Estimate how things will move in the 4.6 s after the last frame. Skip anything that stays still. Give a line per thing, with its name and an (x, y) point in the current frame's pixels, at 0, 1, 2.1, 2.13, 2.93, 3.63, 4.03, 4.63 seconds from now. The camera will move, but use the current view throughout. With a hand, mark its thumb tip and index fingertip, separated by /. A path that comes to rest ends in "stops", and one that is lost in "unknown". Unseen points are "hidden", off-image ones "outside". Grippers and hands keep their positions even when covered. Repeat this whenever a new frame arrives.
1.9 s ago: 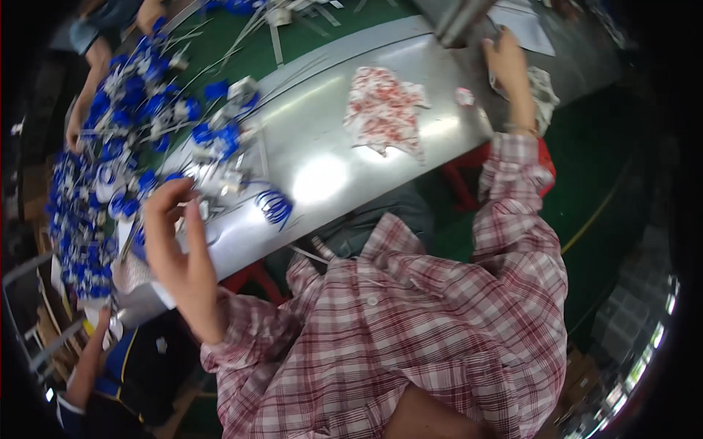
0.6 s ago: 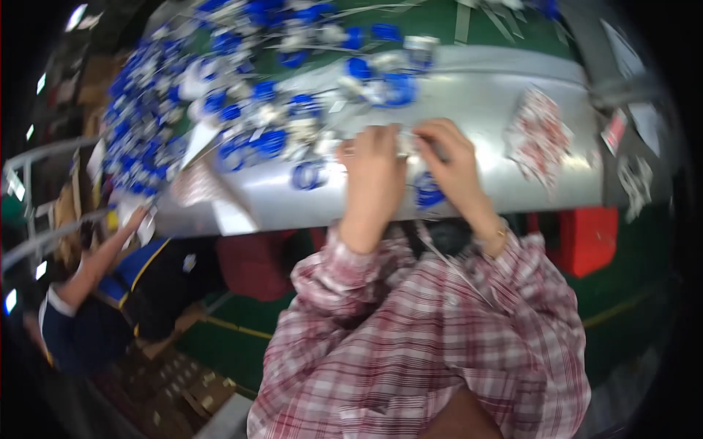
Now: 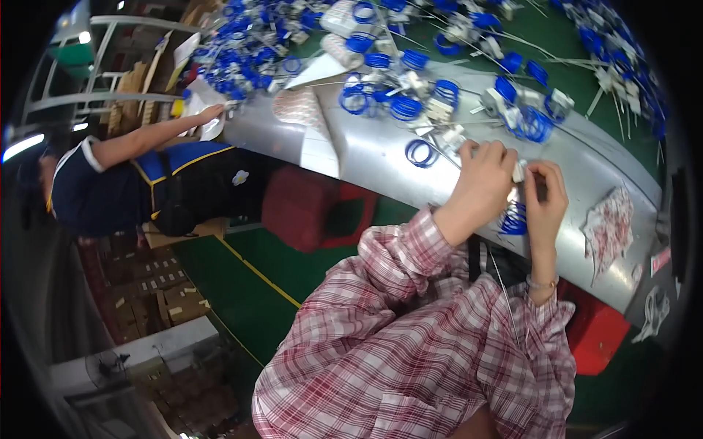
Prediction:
thermostat with blue coil: (518, 172) (524, 169) (534, 166) (535, 165) outside hidden hidden hidden
thermostat with blue coil: (558, 103) (558, 103) (558, 103) (558, 103) (558, 103) (564, 99) (580, 190) (568, 198)
left hand: (505, 181)/(511, 154) (501, 179)/(508, 151) (506, 174)/(507, 141) (504, 174)/(505, 139) outside (554, 105)/(574, 85) (572, 207)/(585, 172) (562, 214)/(577, 186)
right hand: (526, 170)/(529, 166) (521, 170)/(527, 167) (634, 263)/(635, 269) (634, 264)/(635, 271) (635, 265)/(635, 268) (638, 272)/(645, 272) (596, 207)/(601, 196) (579, 210)/(583, 203)

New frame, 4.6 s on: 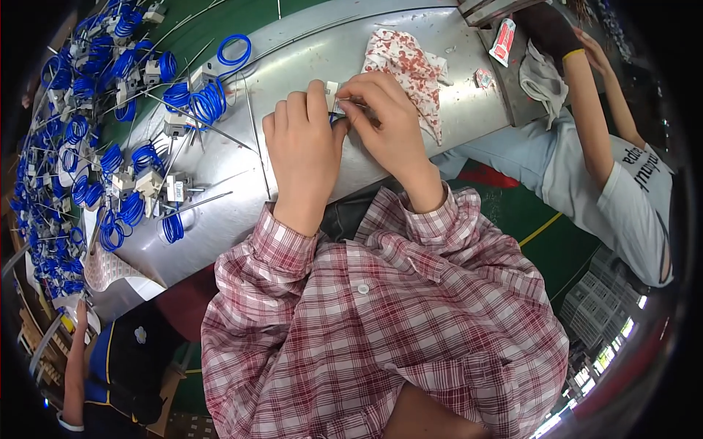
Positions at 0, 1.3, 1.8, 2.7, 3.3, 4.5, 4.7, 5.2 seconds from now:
thermostat with blue coil: (333, 104) (347, 100) (353, 107) (355, 107) (361, 117) hidden hidden hidden
left hand: (342, 123)/(324, 87) (344, 123)/(338, 82) (351, 126)/(345, 84) (351, 127)/(348, 84) (357, 126)/(357, 82) unknown
right hand: (352, 103)/(348, 94) (364, 101)/(361, 95) (366, 103)/(365, 95) (372, 110)/(368, 102) (372, 109)/(378, 107) (480, 79)/(488, 77) (481, 81)/(488, 77) (471, 85)/(476, 83)

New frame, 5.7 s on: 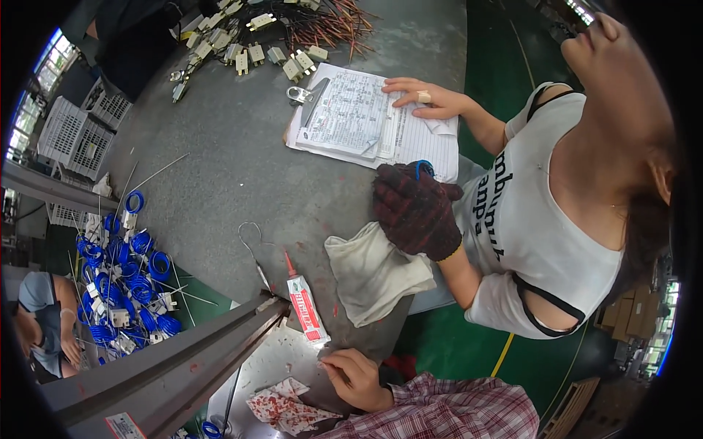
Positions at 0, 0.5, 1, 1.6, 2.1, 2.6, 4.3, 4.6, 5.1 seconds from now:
left hand: (103, 416)/(92, 410) outside outside outside outside outside outside outside outside
right hand: (328, 364)/(328, 360) (325, 361)/(321, 358) (318, 359)/(308, 353) (286, 348)/(285, 304) (247, 438)/(234, 436) outside outside outside outside

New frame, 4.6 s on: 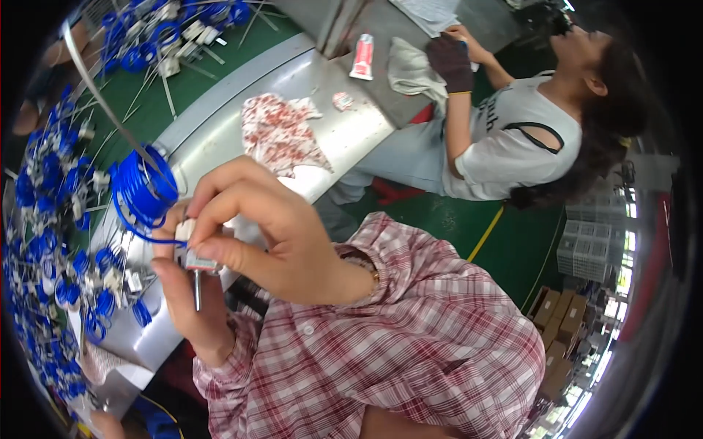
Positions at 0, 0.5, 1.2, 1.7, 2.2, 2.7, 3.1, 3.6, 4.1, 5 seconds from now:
thermostat with blue coil: (198, 247) (209, 230) (205, 214) (171, 209) (136, 238) hidden (19, 206) hidden hidden hidden
thermostat with blue coil: (152, 165) (152, 165) (152, 165) (152, 165) (152, 165) (152, 165) (152, 165) (157, 160) (43, 143) (141, 237)
left hand: (141, 266)/(177, 202) (159, 244)/(187, 194) (160, 220)/(197, 179) (134, 222)/(167, 187) (97, 262)/(130, 217) unknown
right hand: (205, 251)/(203, 238) (211, 231)/(215, 219) (221, 214)/(222, 203) (357, 109)/(381, 118) (349, 96)/(361, 94) (350, 98)/(356, 91) (347, 97)/(350, 92) (352, 95)/(354, 92) (354, 95)/(353, 90) (168, 221)/(152, 212)

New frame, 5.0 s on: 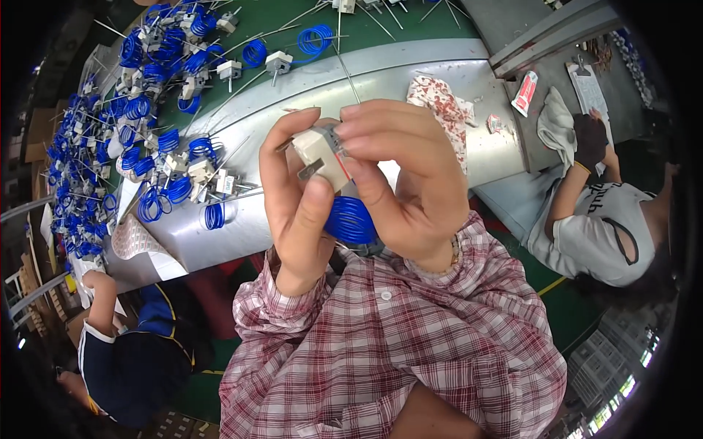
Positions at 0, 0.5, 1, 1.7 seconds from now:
thermostat with blue coil: (323, 156) (338, 192) (338, 192) (362, 193)
left hand: (322, 183)/(301, 110) (337, 244)/(293, 141) (345, 254)/(294, 150) (379, 244)/(326, 156)
right hand: (353, 155)/(358, 141) (375, 201)/(396, 192) (374, 213)/(388, 216) (385, 185)/(423, 202)

